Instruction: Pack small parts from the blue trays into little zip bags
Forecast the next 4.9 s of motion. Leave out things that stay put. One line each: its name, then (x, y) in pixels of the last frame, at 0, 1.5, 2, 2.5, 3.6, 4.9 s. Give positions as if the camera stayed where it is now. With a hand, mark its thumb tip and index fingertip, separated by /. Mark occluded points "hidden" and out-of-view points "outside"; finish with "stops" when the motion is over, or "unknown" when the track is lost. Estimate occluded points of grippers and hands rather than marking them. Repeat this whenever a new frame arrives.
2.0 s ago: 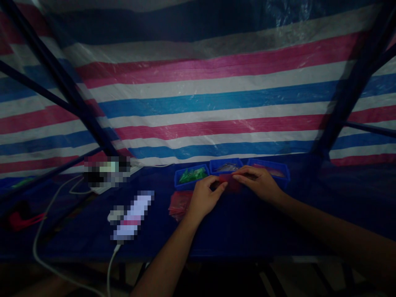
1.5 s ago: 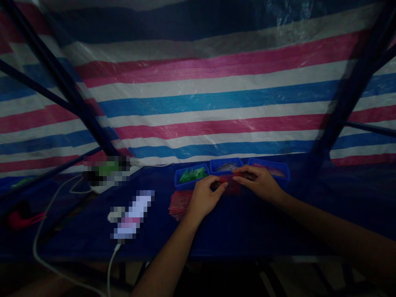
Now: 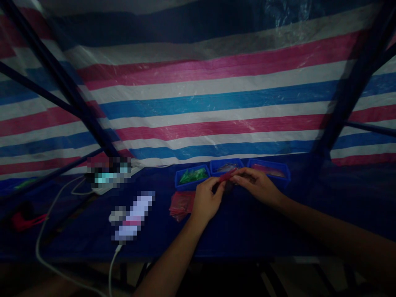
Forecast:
left hand: (226, 183)/(229, 182) (221, 182)/(219, 172) (238, 192)/(234, 179) (225, 182)/(227, 181) (221, 182)/(224, 176) (225, 184)/(226, 178)
right hand: (236, 180)/(233, 177) (237, 180)/(238, 178) (235, 183)/(233, 179) (236, 181)/(234, 170) (239, 175)/(237, 169) (238, 178)/(241, 176)

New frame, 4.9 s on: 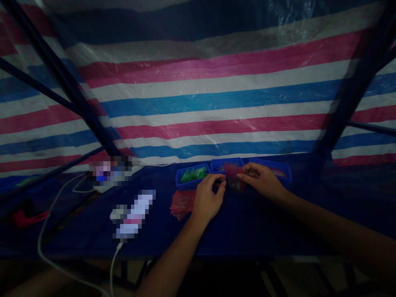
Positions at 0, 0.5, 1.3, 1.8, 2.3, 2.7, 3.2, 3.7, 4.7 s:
pink zip bag of small parts: (234, 177) (228, 182) (232, 183) (229, 178) (225, 174) (213, 159) (242, 172) (275, 153) (260, 168)
pink zip bag of small parts: (183, 201) (183, 201) (183, 201) (183, 201) (183, 201) (183, 201) (183, 201) (183, 201) (193, 199)
left hand: (226, 183)/(227, 177) (226, 183)/(227, 186) (232, 188)/(232, 185) (231, 184)/(228, 182) (225, 179)/(213, 172) (208, 165)/(200, 155) (236, 178)/(236, 170) (202, 194)/(206, 188) (190, 207)/(195, 200)
right hand: (239, 177)/(241, 175) (240, 176)/(239, 177) (241, 178)/(235, 179) (242, 174)/(236, 172) (241, 174)/(235, 171) (243, 170)/(238, 163) (247, 163)/(248, 149) (274, 144)/(277, 137) (260, 171)/(265, 176)

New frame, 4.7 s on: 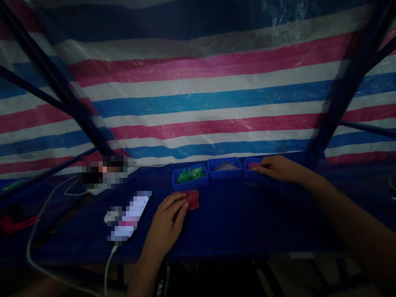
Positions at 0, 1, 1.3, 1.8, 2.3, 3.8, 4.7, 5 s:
pink zip bag of small parts: (256, 167) (266, 169) (266, 169) (266, 169) (266, 169) (266, 169) hidden hidden
pink zip bag of small parts: (189, 200) (230, 182) (229, 183) (229, 183) (228, 182) (228, 185) (226, 174) (229, 174)
left hand: (187, 207)/(192, 201) (227, 183)/(228, 182) (228, 186)/(226, 188) (228, 184)/(226, 176) (226, 184)/(225, 174) (229, 190)/(228, 174) (228, 183)/(220, 170) (224, 179)/(214, 165)
right hand: (256, 170)/(261, 175) (236, 178)/(235, 178) (235, 179)/(235, 178) (235, 178)/(234, 178) (235, 179)/(234, 180) (234, 183)/(234, 184) (239, 170)/(240, 172) (238, 173)/(239, 166)

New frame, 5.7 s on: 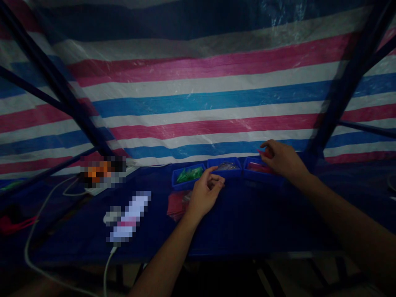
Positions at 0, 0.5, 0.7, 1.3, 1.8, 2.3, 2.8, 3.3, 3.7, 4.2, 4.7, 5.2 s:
pink zip bag of small parts: (266, 159) (253, 165) (255, 166) (262, 163) (262, 163) (262, 163) (262, 163) (262, 163) (262, 163) (262, 163) (262, 163) (261, 159)
pink zip bag of small parts: (181, 201) (181, 201) (181, 201) (200, 202) (230, 205) (230, 204) (230, 199) (228, 190) (223, 186) (224, 186) (226, 187) (226, 188)
left hand: (224, 180)/(220, 168) (227, 186)/(229, 181) (222, 196)/(225, 193) (210, 210)/(209, 200) (232, 210)/(234, 197) (226, 199)/(230, 194) (225, 189)/(231, 180) (223, 184)/(226, 179) (222, 183)/(222, 175) (223, 184)/(220, 172) (222, 183)/(223, 177) (222, 183)/(223, 178)
right hand: (262, 154)/(261, 148) (247, 162)/(249, 159) (247, 167)/(245, 162) (233, 190)/(229, 186) (234, 197)/(228, 188) (233, 197)/(228, 191) (232, 194)/(230, 189) (233, 188)/(231, 178) (233, 187)/(231, 179) (233, 184)/(231, 180) (258, 153)/(256, 148) (275, 139)/(265, 145)

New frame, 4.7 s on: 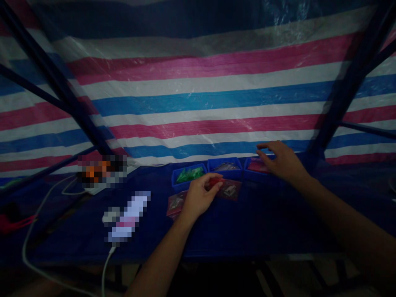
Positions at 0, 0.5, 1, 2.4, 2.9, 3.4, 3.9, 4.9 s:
pink zip bag of small parts: (259, 165) (262, 160) (257, 167) (268, 158) (263, 165) (261, 166) (265, 168) (265, 168)
pink zip bag of small parts: (226, 188) (226, 189) (227, 189) (227, 191) (227, 191) (226, 187) (223, 179) (226, 183)
left hand: (222, 184)/(223, 178) (222, 184)/(223, 179) (222, 184)/(224, 180) (222, 184)/(225, 180) (223, 185)/(225, 180) (222, 183)/(222, 175) (221, 182)/(218, 170) (239, 198)/(234, 181)
right hand: (258, 154)/(256, 148) (275, 140)/(266, 146) (261, 170)/(261, 168) (271, 150)/(266, 150) (265, 160)/(264, 155) (252, 167)/(248, 162) (237, 182)/(236, 179) (234, 187)/(232, 184)

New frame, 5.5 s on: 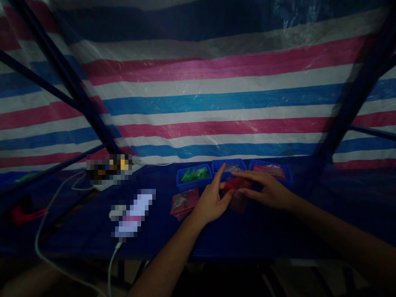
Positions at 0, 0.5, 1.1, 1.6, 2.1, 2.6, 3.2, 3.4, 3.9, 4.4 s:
pink zip bag of small parts: (236, 192) (236, 187) (236, 190) (238, 192) (240, 190) (241, 188) (271, 163) (267, 167) (264, 169) (260, 169)
left hand: (234, 192)/(226, 165) (234, 189)/(227, 167) (230, 183)/(235, 176) (230, 184)/(235, 176) (230, 184)/(235, 178) (229, 183)/(232, 177) (229, 183)/(232, 178) (230, 184)/(233, 180) (230, 189)/(236, 187) (201, 208)/(205, 201)
right hand: (243, 192)/(232, 173) (246, 187)/(238, 182) (242, 186)/(237, 179) (243, 183)/(236, 176) (243, 180)/(239, 175) (245, 184)/(239, 180) (275, 157)/(277, 154) (271, 160)/(272, 160) (266, 168)/(268, 167) (259, 167)/(260, 171)

